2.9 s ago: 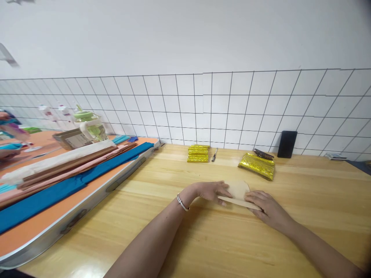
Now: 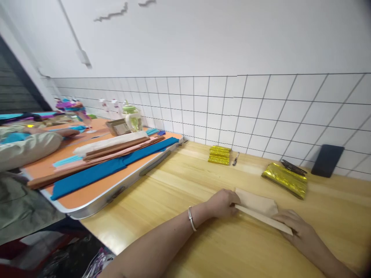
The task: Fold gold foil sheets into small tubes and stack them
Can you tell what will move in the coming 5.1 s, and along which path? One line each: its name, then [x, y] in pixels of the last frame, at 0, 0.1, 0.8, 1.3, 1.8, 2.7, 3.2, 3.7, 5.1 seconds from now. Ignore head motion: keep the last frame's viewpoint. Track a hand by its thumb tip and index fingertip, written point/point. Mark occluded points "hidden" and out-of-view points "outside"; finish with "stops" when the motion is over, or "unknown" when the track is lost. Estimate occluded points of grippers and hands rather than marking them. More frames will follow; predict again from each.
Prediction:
gold foil sheet with tan backing: [259, 209] [260, 208] [257, 210] [261, 211] [261, 209] [261, 208] [260, 216] [254, 220] [266, 220]
left hand: [237, 211]/[242, 210] [238, 208]/[241, 208] [241, 198]/[237, 199] [258, 233]/[260, 220] [261, 243]/[264, 216] [260, 242]/[262, 214] [256, 226]/[260, 217] [243, 209]/[239, 207] [252, 206]/[244, 196]
right hand: [281, 231]/[274, 221] [280, 226]/[274, 219] [275, 221]/[272, 208] [276, 222]/[271, 210] [278, 222]/[273, 213] [280, 225]/[274, 215] [277, 238]/[269, 231] [278, 242]/[273, 244] [288, 224]/[284, 227]

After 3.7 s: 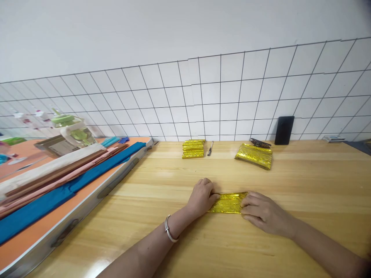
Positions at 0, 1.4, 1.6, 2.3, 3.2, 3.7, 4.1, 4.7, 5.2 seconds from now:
gold foil sheet with tan backing: [227, 203] [235, 201] [235, 201] [235, 198] [236, 199] [234, 197] [233, 198] [233, 203] [234, 203]
left hand: [217, 195]/[213, 195] [221, 192]/[213, 184] [220, 192]/[213, 185] [214, 189]/[213, 184] [214, 187]/[213, 185] [213, 190]/[217, 192] [213, 191]/[216, 195] [215, 190]/[217, 193] [218, 194]/[222, 195]
right hand: [248, 216]/[245, 219] [254, 197]/[253, 200] [254, 196]/[253, 201] [259, 196]/[254, 194] [260, 196]/[254, 194] [264, 199]/[255, 195] [262, 201]/[252, 196] [252, 197]/[247, 199] [253, 198]/[246, 194]

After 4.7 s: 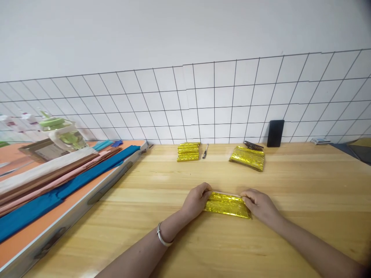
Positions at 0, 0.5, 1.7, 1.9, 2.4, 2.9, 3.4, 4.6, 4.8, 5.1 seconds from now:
gold foil sheet with tan backing: [227, 205] [227, 204] [229, 205] [229, 204] [229, 203] [226, 200] [226, 205] [218, 188] stops
left hand: [210, 192]/[211, 194] [212, 196]/[216, 196] [234, 241]/[233, 208] [235, 242]/[233, 207] [234, 240]/[230, 203] [232, 241]/[229, 200] [218, 249]/[223, 206] [221, 222]/[215, 204] [217, 217]/[214, 203] [209, 208]/[212, 200]
right hand: [245, 198]/[240, 199] [245, 199]/[240, 195] [246, 198]/[238, 193] [245, 198]/[239, 193] [243, 198]/[237, 191] [234, 236]/[224, 207] [237, 245]/[224, 214] [220, 218]/[218, 200] [224, 214]/[220, 199] [237, 211]/[230, 199]

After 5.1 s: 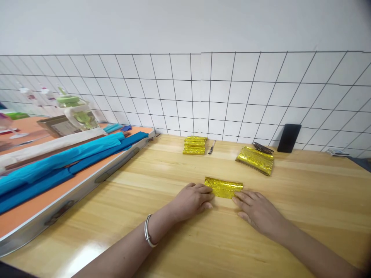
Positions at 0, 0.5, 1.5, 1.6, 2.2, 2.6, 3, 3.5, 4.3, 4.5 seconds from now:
left hand: [212, 206]/[216, 199] [204, 201]/[211, 197] [211, 193]/[206, 193] [211, 193]/[207, 192] [210, 193]/[215, 187] [209, 199]/[214, 185] [210, 204]/[214, 185] stops
right hand: [240, 213]/[233, 199] [250, 212]/[240, 201] [250, 208]/[242, 203] [250, 209]/[242, 203] [252, 211]/[242, 203] [254, 211]/[245, 204] [255, 206]/[248, 204] [250, 194]/[242, 186] [221, 205]/[221, 184] [221, 205]/[221, 184]

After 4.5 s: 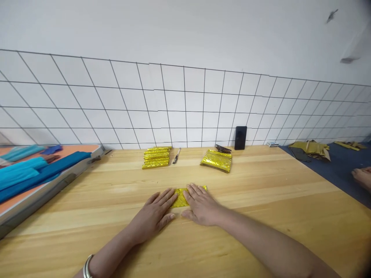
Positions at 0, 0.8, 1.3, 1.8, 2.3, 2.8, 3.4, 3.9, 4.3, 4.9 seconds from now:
left hand: [173, 215]/[179, 195] [193, 208]/[195, 187] [191, 215]/[192, 187] [191, 219]/[190, 189] [190, 216]/[189, 188] unknown
right hand: [183, 214]/[184, 191] [185, 214]/[183, 191] [188, 216]/[185, 190] [187, 209]/[189, 188] [189, 209]/[189, 187] [189, 209]/[188, 188] [191, 204]/[190, 185] [194, 201]/[192, 182] [180, 208]/[180, 187] [197, 206]/[197, 186]

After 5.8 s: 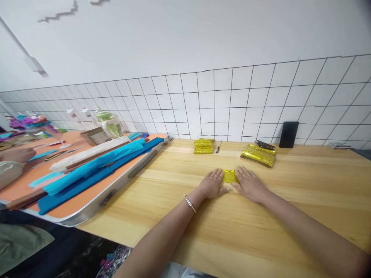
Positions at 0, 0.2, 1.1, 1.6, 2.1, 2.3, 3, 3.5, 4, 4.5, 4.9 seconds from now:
left hand: [229, 189]/[225, 173] [226, 189]/[226, 173] [230, 189]/[226, 171] [255, 191]/[252, 173] [232, 186]/[230, 171] [229, 185]/[227, 169] [228, 180]/[223, 166] [226, 177]/[222, 163] [232, 184]/[231, 169] [227, 190]/[229, 172] [220, 186]/[225, 177]
right hand: [233, 184]/[235, 170] [214, 180]/[216, 169] [239, 187]/[238, 172] stops

